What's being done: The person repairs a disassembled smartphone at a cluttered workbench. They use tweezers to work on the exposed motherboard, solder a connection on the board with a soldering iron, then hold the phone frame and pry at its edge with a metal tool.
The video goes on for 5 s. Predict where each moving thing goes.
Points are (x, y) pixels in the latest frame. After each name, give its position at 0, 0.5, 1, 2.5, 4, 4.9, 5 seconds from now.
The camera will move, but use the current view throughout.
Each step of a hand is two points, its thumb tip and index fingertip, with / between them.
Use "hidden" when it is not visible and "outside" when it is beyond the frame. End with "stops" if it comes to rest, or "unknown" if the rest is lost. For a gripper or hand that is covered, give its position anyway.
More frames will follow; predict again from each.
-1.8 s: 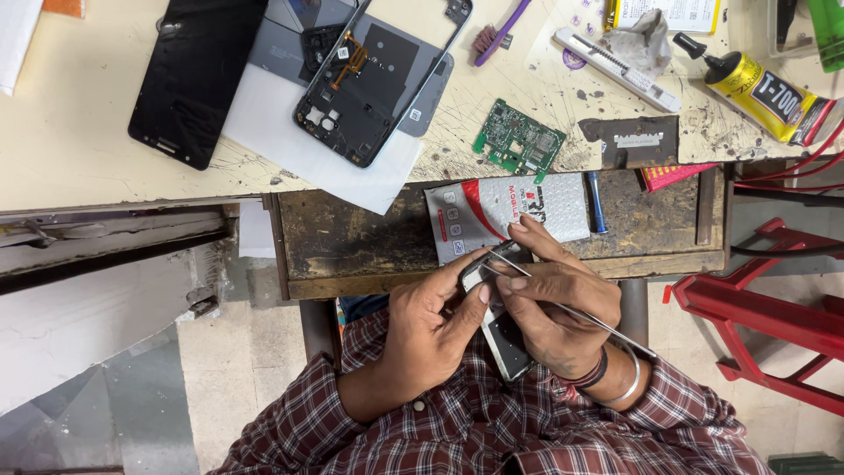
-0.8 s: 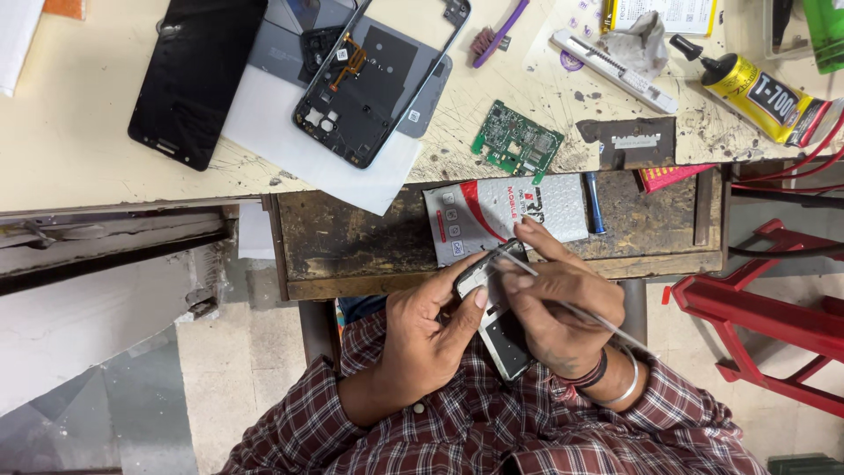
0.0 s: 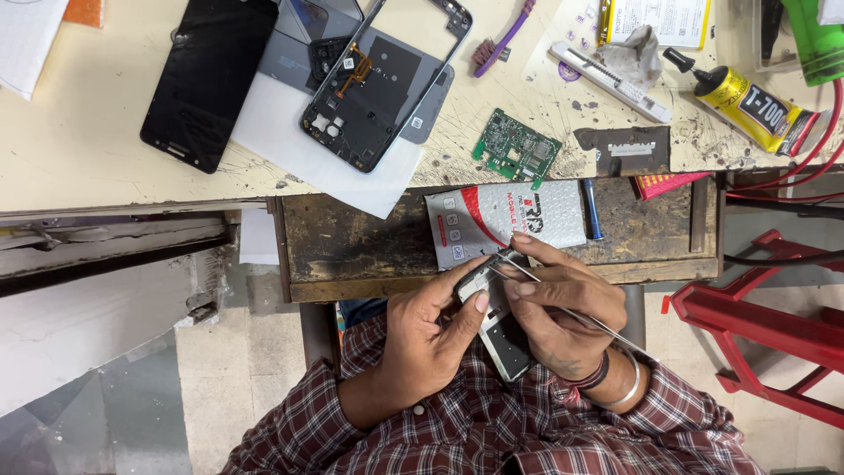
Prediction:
silver and black phone frame: (498, 314) (499, 314) (499, 314) (496, 314) (500, 313) (524, 264) (522, 255)
thin metal pry tool: (578, 309) (581, 302) (587, 295) (561, 324) (575, 308) (585, 218) (573, 209)
left hand: (485, 299)/(486, 256) (484, 297)/(486, 257) (482, 300)/(484, 258) (484, 299)/(481, 257) (485, 300)/(485, 257) (486, 254)/(475, 240) (491, 247)/(478, 237)
right hand: (511, 287)/(525, 289) (518, 275)/(527, 278) (524, 266)/(537, 269) (492, 293)/(503, 295) (507, 277)/(519, 286) (542, 222)/(557, 202) (532, 220)/(540, 198)

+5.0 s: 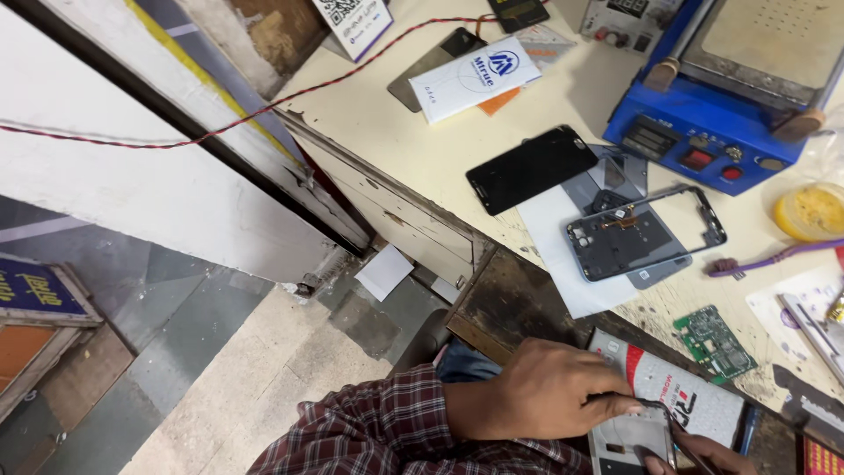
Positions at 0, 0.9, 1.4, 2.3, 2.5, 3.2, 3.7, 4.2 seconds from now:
silver and black phone frame: (633, 453) (630, 438) (613, 442) hidden hidden hidden (594, 459) (598, 461)
thin metal pry tool: (698, 457) (690, 446) (679, 452) (679, 455) (684, 457) (690, 457) (690, 472) outside
left hand: (636, 414)/(620, 400) (642, 403)/(625, 387) (621, 396)/(625, 390) (646, 428)/(634, 391) (655, 454)/(639, 393) (656, 421)/(642, 399) (649, 422)/(646, 399) (648, 424)/(654, 399)
right hand: (647, 434)/(666, 421) (637, 425)/(655, 411) (627, 425)/(660, 412) (615, 418)/(648, 391) (613, 415)/(645, 387) (623, 417)/(654, 389) (626, 440)/(657, 412) (623, 438)/(655, 410)

